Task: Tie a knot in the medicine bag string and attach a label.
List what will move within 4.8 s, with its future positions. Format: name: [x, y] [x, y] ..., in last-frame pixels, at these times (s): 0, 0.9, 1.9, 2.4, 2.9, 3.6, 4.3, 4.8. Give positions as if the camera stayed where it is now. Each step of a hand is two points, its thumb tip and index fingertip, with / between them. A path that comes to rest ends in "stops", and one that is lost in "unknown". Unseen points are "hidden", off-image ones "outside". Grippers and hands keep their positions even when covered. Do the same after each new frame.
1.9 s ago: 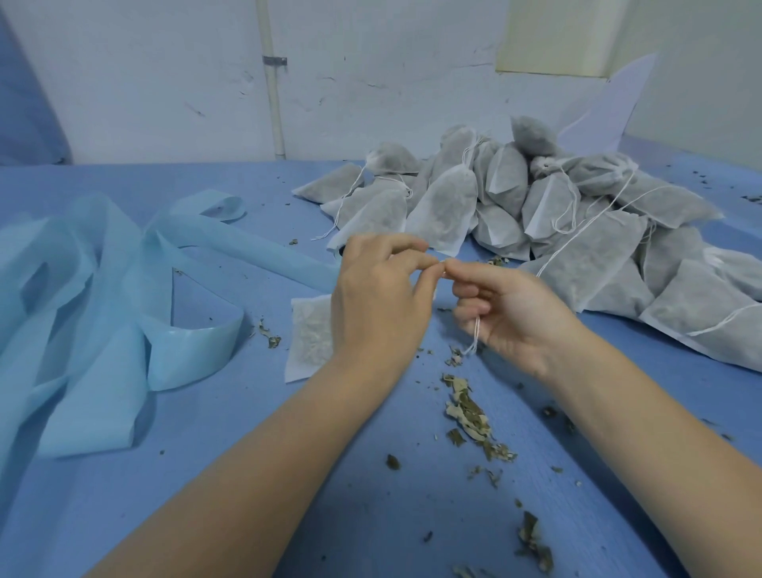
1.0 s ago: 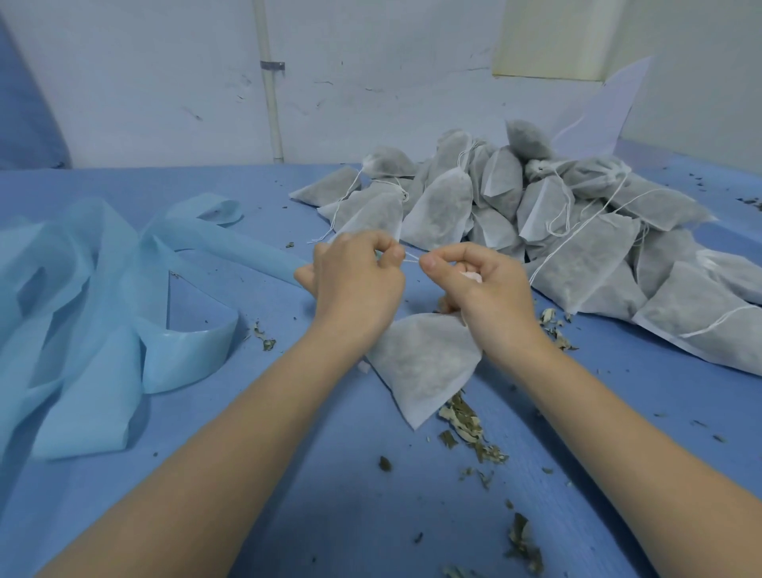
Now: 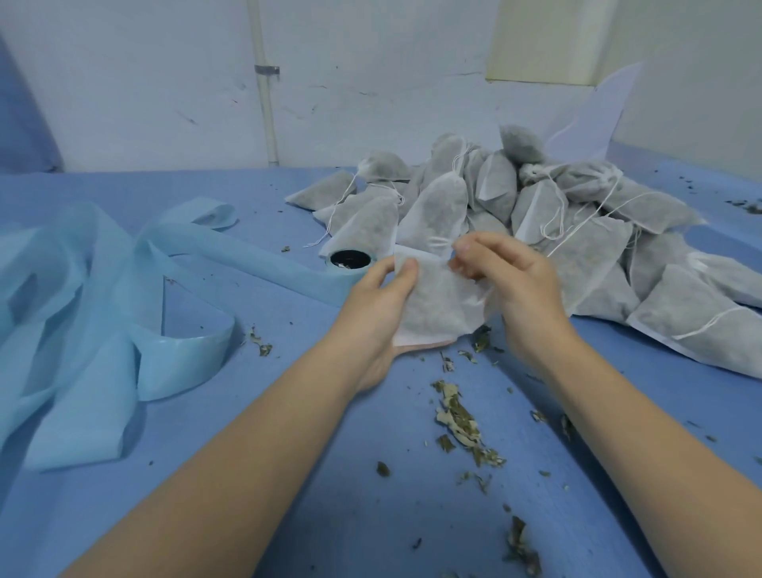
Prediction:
white drawstring medicine bag: [436, 300] [319, 229] [340, 243] [340, 248] [342, 247] [369, 238] [391, 248] [392, 250]
small white barcode label: hidden hidden [375, 285] [377, 287] [374, 286] [376, 261] [401, 239] [402, 245]
left hand: [416, 261]/[428, 265] [293, 212]/[293, 218] [314, 217]/[303, 225] [309, 222]/[301, 237] [310, 221]/[300, 236] [375, 229]/[368, 212] [410, 256]/[392, 217] [407, 244]/[397, 240]
right hand: [455, 246]/[454, 247] [373, 281]/[380, 240] [368, 296]/[383, 252] [373, 282]/[380, 274] [364, 289]/[382, 292] [369, 267]/[388, 257] [398, 246]/[404, 210] [398, 225]/[399, 219]

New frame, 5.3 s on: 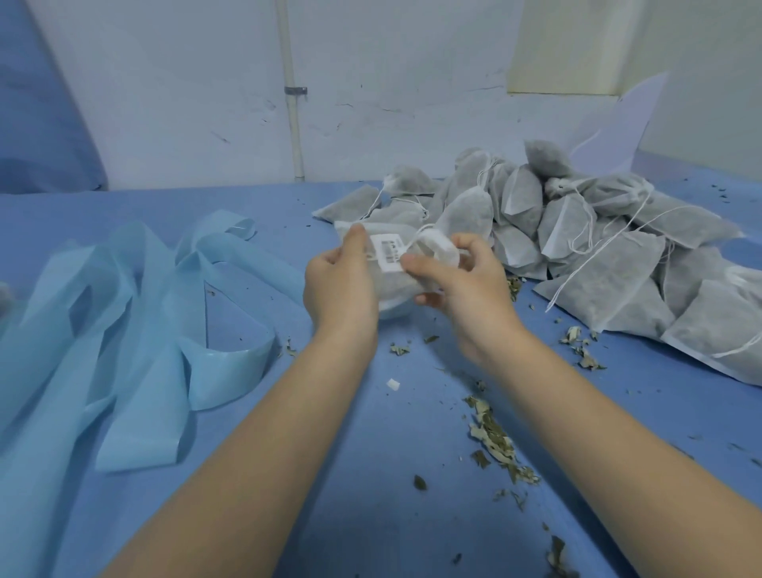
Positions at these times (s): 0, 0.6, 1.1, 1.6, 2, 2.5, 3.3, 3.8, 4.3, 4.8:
white drawstring medicine bag: [396, 260] outside hidden hidden hidden hidden hidden hidden hidden hidden
white drawstring medicine bag: [606, 278] [606, 278] [606, 278] [625, 288] [469, 297] [441, 320] [404, 325] [393, 376] [393, 373] [405, 364]
left hand: [357, 225]/[369, 251] [369, 253]/[389, 263] [548, 269]/[531, 248] [569, 283]/[569, 280] [492, 315]/[471, 281] [521, 332]/[492, 235] [510, 300]/[486, 271] [484, 272]/[486, 288] [469, 263]/[475, 274] [455, 265]/[463, 278]
right hand: [404, 255]/[436, 243] [333, 189]/[316, 203] [532, 226]/[519, 224] [563, 232]/[544, 227] [515, 246]/[507, 270] [489, 268]/[518, 311] [473, 273]/[509, 324] [489, 264]/[484, 291] [485, 255]/[483, 279] [502, 267]/[474, 243]

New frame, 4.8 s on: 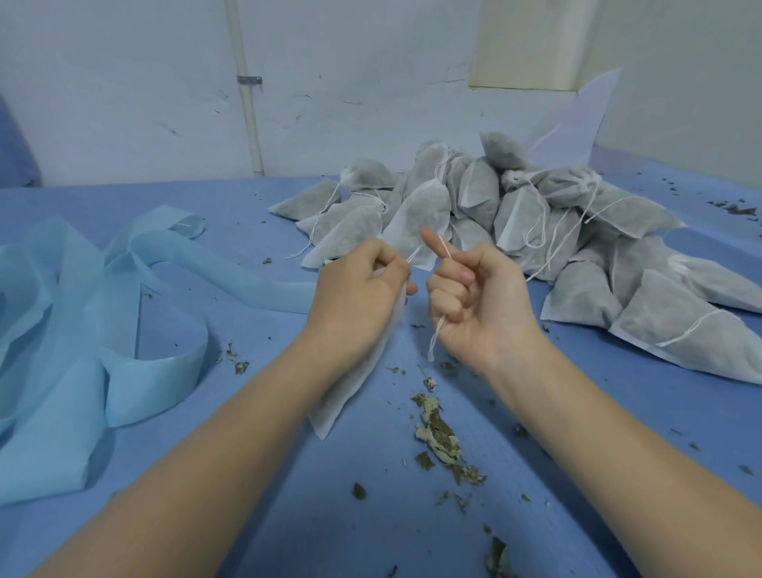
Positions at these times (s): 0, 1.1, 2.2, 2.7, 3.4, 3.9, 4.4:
white drawstring medicine bag: [361, 364] [355, 371] [327, 376] [341, 365] [372, 352] [404, 378] [451, 309]
left hand: [402, 259]/[410, 273] [376, 248]/[394, 259] [392, 259]/[402, 272] [420, 260]/[428, 251] [410, 244]/[420, 260] [356, 233]/[365, 236] [450, 256]/[422, 272]
right hand: [448, 260]/[419, 235] [394, 271]/[401, 283] [409, 278]/[403, 282] [424, 263]/[422, 268] [413, 247]/[405, 257] [385, 250]/[389, 259] [480, 221]/[483, 224]

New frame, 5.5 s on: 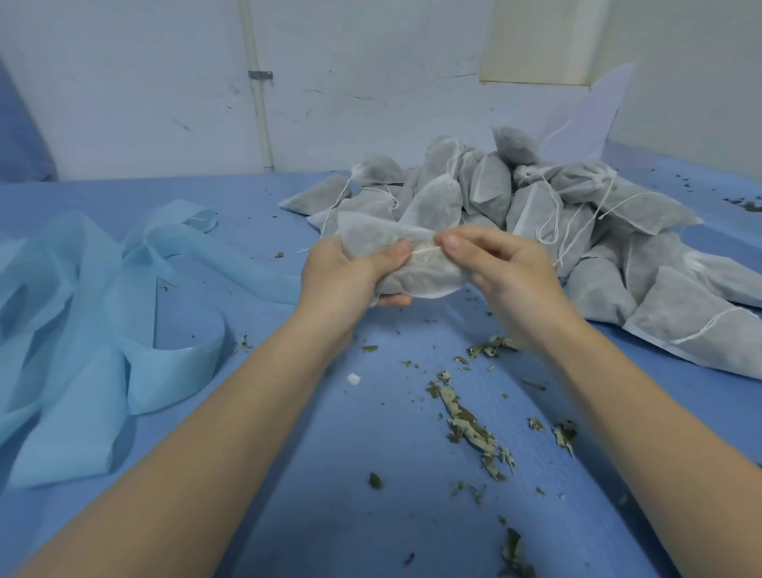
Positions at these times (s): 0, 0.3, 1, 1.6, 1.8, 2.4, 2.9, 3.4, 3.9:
white drawstring medicine bag: [399, 256] [327, 220] [338, 242] [346, 245] [347, 244] [339, 245] [341, 231] [378, 235] [394, 238]
label roll with blue backing strip: [354, 277] [354, 279] [360, 287] [362, 291] [362, 290] [357, 290] [360, 279] stops
small white barcode label: hidden hidden hidden [380, 289] [379, 288] [373, 288] [364, 282] [394, 260] [419, 253]
left hand: [407, 248]/[399, 247] [319, 204]/[317, 212] [341, 219]/[321, 229] [338, 221]/[310, 231] [341, 220]/[315, 229] [333, 221]/[306, 238] [339, 214]/[306, 217] [394, 243]/[378, 216] [431, 269]/[396, 224]
right hand: [444, 238]/[434, 236] [378, 298]/[384, 258] [324, 300]/[362, 246] [370, 296]/[377, 274] [373, 290]/[382, 278] [364, 293]/[380, 298] [357, 295]/[373, 284] [387, 261]/[406, 256] [408, 229]/[415, 216]

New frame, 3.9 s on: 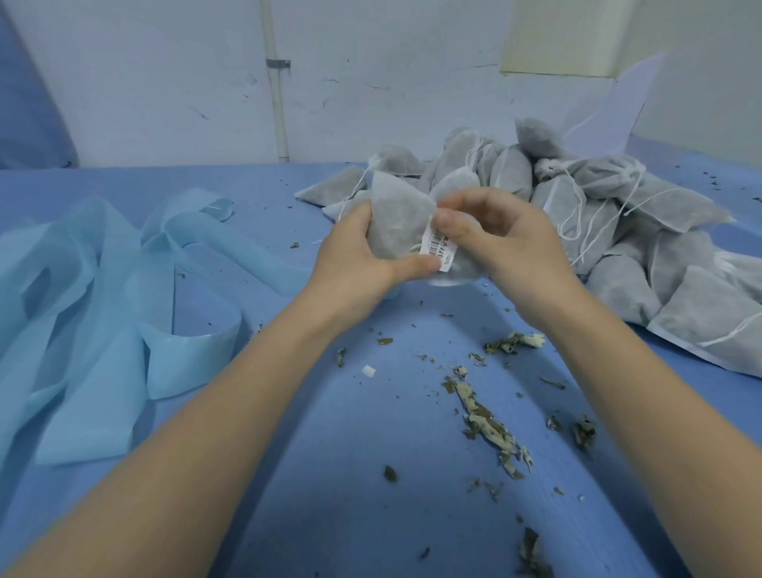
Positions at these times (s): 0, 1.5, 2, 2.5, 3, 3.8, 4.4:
white drawstring medicine bag: [413, 230] [125, 118] hidden hidden hidden hidden hidden
white drawstring medicine bag: [621, 288] [621, 288] [621, 288] [588, 299] [556, 310] [496, 297] [451, 291]
small white barcode label: [438, 245] [125, 94] hidden hidden hidden hidden hidden
right hand: [428, 221]/[435, 208] [219, 152]/[239, 147] [404, 198]/[387, 202] [574, 226]/[568, 224] [558, 233]/[535, 251] [530, 252]/[503, 259] [504, 266]/[492, 276]

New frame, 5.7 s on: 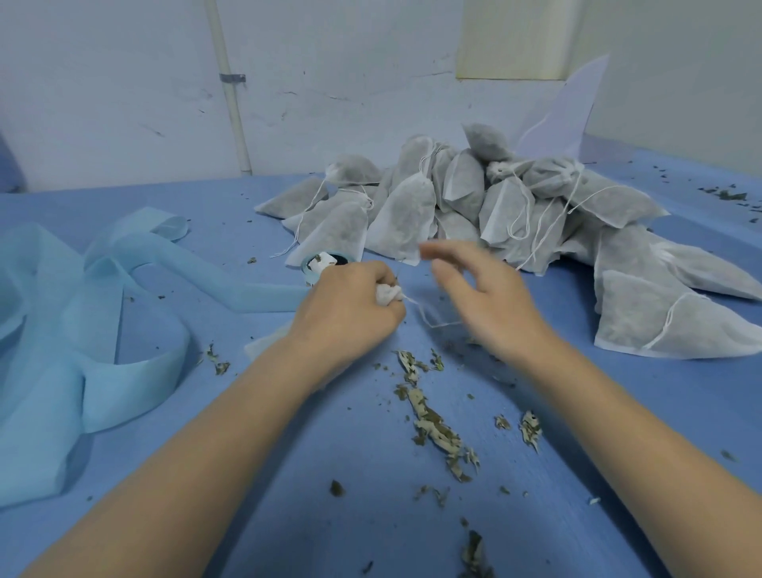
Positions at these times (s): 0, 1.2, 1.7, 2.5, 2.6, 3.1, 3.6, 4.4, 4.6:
white drawstring medicine bag: [327, 322] [312, 333] [364, 355] [343, 379] [342, 379] [245, 340] [236, 348] [240, 356] [239, 354]
left hand: [399, 294]/[396, 294] [411, 283]/[409, 292] [409, 263]/[415, 267] [384, 254]/[399, 270] [381, 253]/[396, 268] [368, 259]/[359, 281] [357, 285]/[352, 294] [361, 276]/[359, 280] [348, 264]/[344, 281]
right hand: [435, 261]/[420, 243] [421, 264]/[422, 292] [453, 270]/[437, 250] [406, 288]/[385, 257] [416, 284]/[415, 260] [361, 276]/[384, 299] [368, 292]/[368, 294] [375, 281]/[376, 284] [371, 275]/[367, 284]

